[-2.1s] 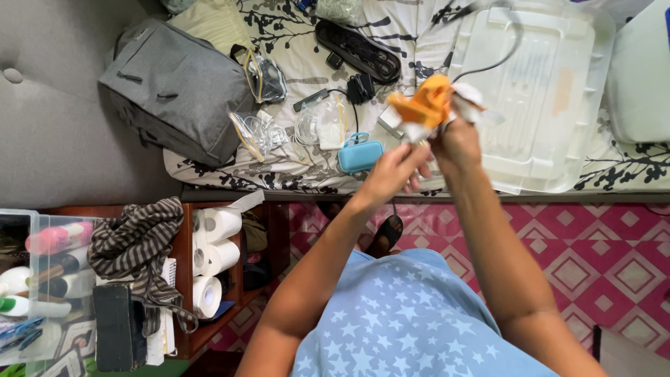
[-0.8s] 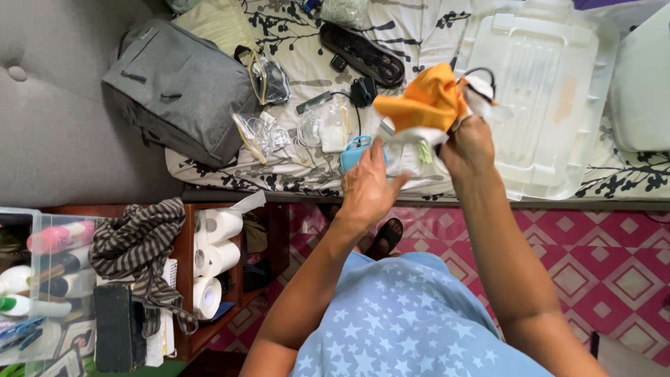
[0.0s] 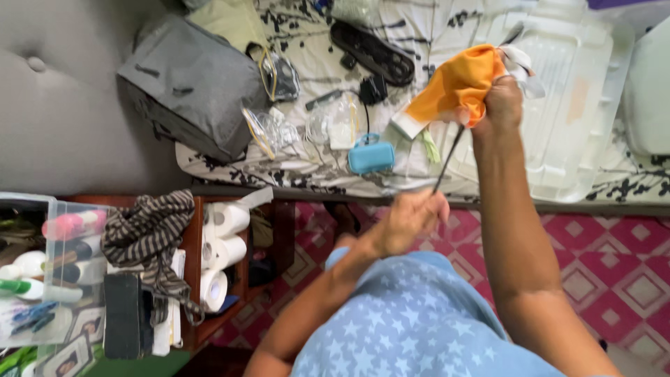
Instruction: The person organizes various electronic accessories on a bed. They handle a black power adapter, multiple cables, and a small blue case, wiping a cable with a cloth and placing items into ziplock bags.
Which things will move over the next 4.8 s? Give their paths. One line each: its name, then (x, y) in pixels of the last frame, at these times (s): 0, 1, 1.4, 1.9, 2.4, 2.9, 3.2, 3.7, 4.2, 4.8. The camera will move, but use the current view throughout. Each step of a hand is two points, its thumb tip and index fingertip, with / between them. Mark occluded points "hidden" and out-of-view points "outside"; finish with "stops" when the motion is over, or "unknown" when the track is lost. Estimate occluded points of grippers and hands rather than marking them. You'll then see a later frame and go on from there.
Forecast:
orange and white cloth: (466, 84) (402, 183) (410, 155) (429, 173) (440, 179) (396, 181) (413, 173) (401, 157) (380, 188) (350, 295)
black power cable: (448, 159) (362, 144) (337, 149) (365, 171) (394, 177) (394, 133) (412, 178) (394, 210) (357, 183) (334, 293)
left hand: (438, 198)/(440, 220) (296, 44)/(316, 56) (298, 70)/(312, 78) (335, 108)/(343, 104) (363, 119)/(371, 118) (396, 137)/(401, 137) (388, 139)/(398, 141) (386, 168)/(393, 156) (363, 185)/(370, 183) (328, 291)/(332, 287)
right hand: (493, 57)/(477, 53) (400, 196)/(398, 197) (459, 168)/(421, 153) (442, 192)/(425, 165) (444, 181)/(439, 164) (401, 152)/(403, 153) (432, 138)/(414, 138) (417, 183)/(415, 174) (388, 197)/(390, 198) (352, 267)/(338, 263)

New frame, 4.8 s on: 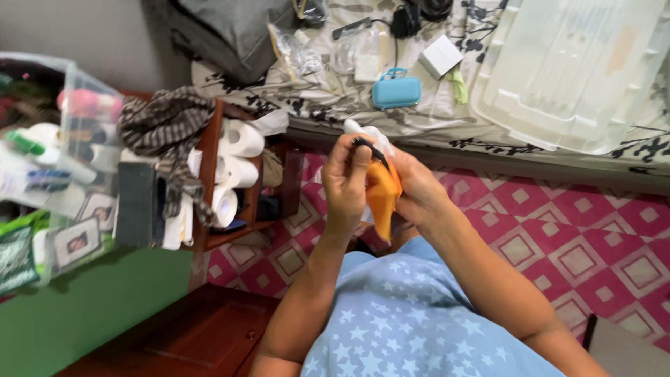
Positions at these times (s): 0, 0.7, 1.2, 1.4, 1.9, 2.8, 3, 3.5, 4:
orange and white cloth: (380, 180) (369, 216) (377, 267) (398, 220) (403, 210) (404, 197) (338, 218) (387, 218) (436, 186)
black power cable: (374, 151) (352, 247) (358, 292) (341, 268) (366, 278) (362, 266) (355, 338) (350, 281) (372, 270)
left hand: (367, 148)/(372, 146) (367, 205)/(366, 199) (372, 244)/(383, 233) (353, 234)/(365, 221) (374, 251)/(381, 231) (365, 239)/(376, 247) (389, 247)/(392, 262) (379, 239)/(381, 228) (380, 240)/(377, 239)
right hand: (385, 149)/(370, 147) (372, 209)/(372, 184) (387, 207)/(380, 211) (438, 182)/(418, 182) (413, 172)/(409, 165) (434, 179)/(413, 172) (377, 201)/(370, 205) (401, 216)/(382, 196) (453, 154)/(445, 145)

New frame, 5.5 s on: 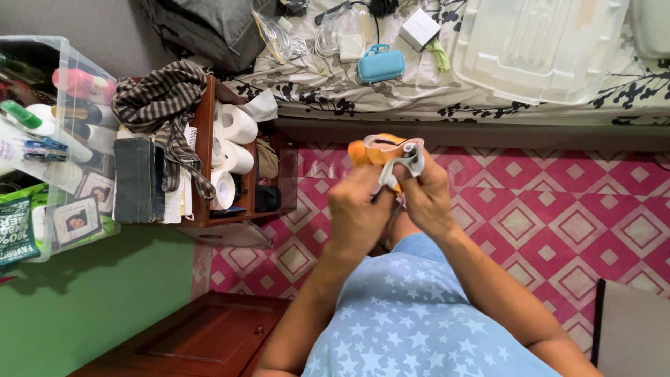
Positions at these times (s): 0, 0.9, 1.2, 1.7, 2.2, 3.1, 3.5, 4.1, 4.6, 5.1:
orange and white cloth: (390, 157) (372, 179) (382, 192) (383, 219) (400, 163) (450, 190) (460, 191) (423, 186) (445, 95) (408, 83)
black power cable: (377, 196) (405, 221) (382, 216) (341, 207) (341, 207) (345, 135) (415, 13) outside (445, 21) (437, 49)
left hand: (390, 178)/(386, 166) (354, 151)/(354, 145) (375, 166)/(374, 157) (385, 219)/(387, 214) (318, 201)/(319, 199) (347, 177)/(351, 177) (370, 176)/(376, 179) (379, 148)/(381, 139) (391, 66)/(394, 59) (398, 54)/(400, 46)
right hand: (399, 171)/(394, 161) (389, 176)/(373, 183) (394, 167)/(374, 169) (382, 189)/(376, 185) (426, 160)/(417, 169) (478, 206)/(473, 194) (485, 196)/(465, 194) (430, 192)/(423, 170) (473, 99)/(450, 86) (406, 87)/(399, 91)

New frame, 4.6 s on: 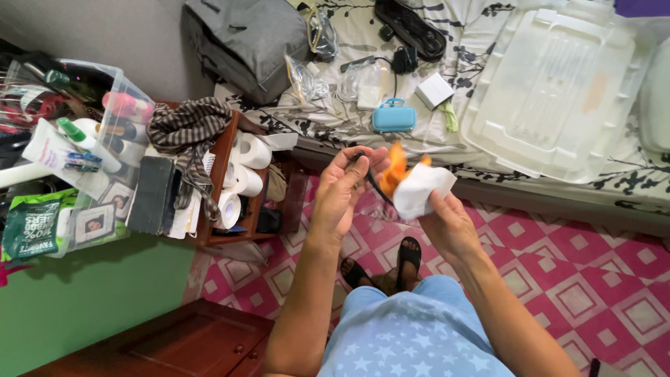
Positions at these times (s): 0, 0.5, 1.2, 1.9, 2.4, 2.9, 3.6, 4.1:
orange and white cloth: (414, 183) (379, 173) (375, 192) (367, 172) (491, 223) (431, 202) (630, 229) (455, 179)
black power cable: (375, 184) (370, 202) (358, 150) (364, 202) (396, 135) (390, 146) (444, 136) (437, 174)
left hand: (363, 159)/(368, 152) (369, 151)/(373, 143) (338, 120)/(339, 112) (335, 118)/(355, 127) (201, 132)/(216, 129) (423, 182)/(415, 186) (273, 168)/(270, 188) (406, 153)/(404, 153)
right hand: (437, 192)/(420, 174) (378, 176)/(372, 177) (390, 198)/(377, 178) (358, 151)/(360, 165) (509, 193)/(493, 202) (435, 179)/(426, 197) (658, 202)/(639, 209) (454, 154)/(441, 167)

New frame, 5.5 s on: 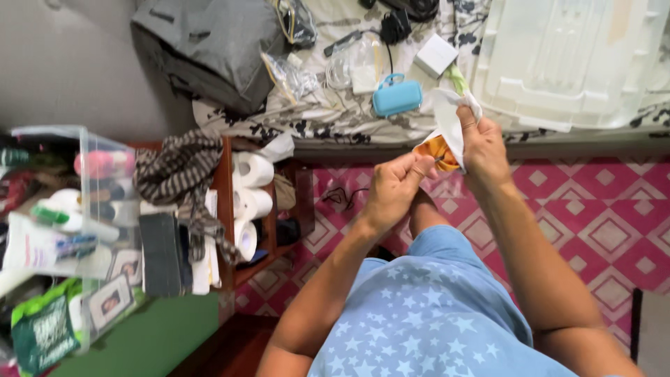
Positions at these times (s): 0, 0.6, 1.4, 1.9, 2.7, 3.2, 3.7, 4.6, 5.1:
orange and white cloth: (448, 131) (531, 33) (531, 33) (531, 33) (531, 33) (528, 29) outside outside outside
black power cable: (419, 162) outside (366, 79) (358, 93) (367, 21) (401, 16) (414, 26) (411, 8) (406, 34)
silver box-shaped power adapter: (435, 55) (435, 55) (424, 54) (419, 64) outside outside outside (412, 6) outside
left hand: (429, 156)/(433, 172) outside (369, 76)/(373, 80) (357, 95)/(354, 87) outside outside outside outside outside
right hand: (463, 106)/(448, 113) outside (416, 74)/(417, 38) (417, 76)/(430, 55) (436, 54)/(437, 42) (513, 53)/(533, 23) (459, 36)/(460, 19) outside outside

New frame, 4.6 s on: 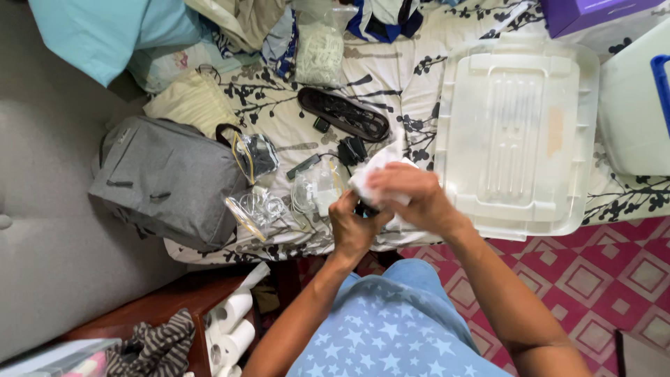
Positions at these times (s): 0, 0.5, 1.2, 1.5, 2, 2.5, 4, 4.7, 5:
orange and white cloth: (381, 173) (374, 158) (374, 195) (427, 142) (460, 158) stops
black power cable: (365, 210) (364, 228) (354, 214) (359, 233) (378, 202) (401, 165) (386, 188) (364, 201) (346, 202)
silver box-shaped power adapter: (366, 201) (347, 178) (367, 159) (376, 183) (373, 198) (358, 218) (372, 200) (376, 186) (356, 176)
left hand: (390, 201)/(374, 181) (361, 178)/(356, 168) (343, 170)/(358, 174) (352, 180)/(365, 181) (348, 190)/(369, 190) (332, 208)/(357, 187) (370, 216)/(368, 185) (359, 186)/(363, 170) (337, 173)/(353, 167)
right hand: (383, 198)/(376, 188) (379, 206)/(373, 199) (377, 192)/(371, 187) (452, 134)/(452, 130) (382, 203)/(376, 194) (428, 159)/(416, 163) (387, 220)/(376, 228) (372, 227)/(369, 243) (408, 240)/(409, 248)

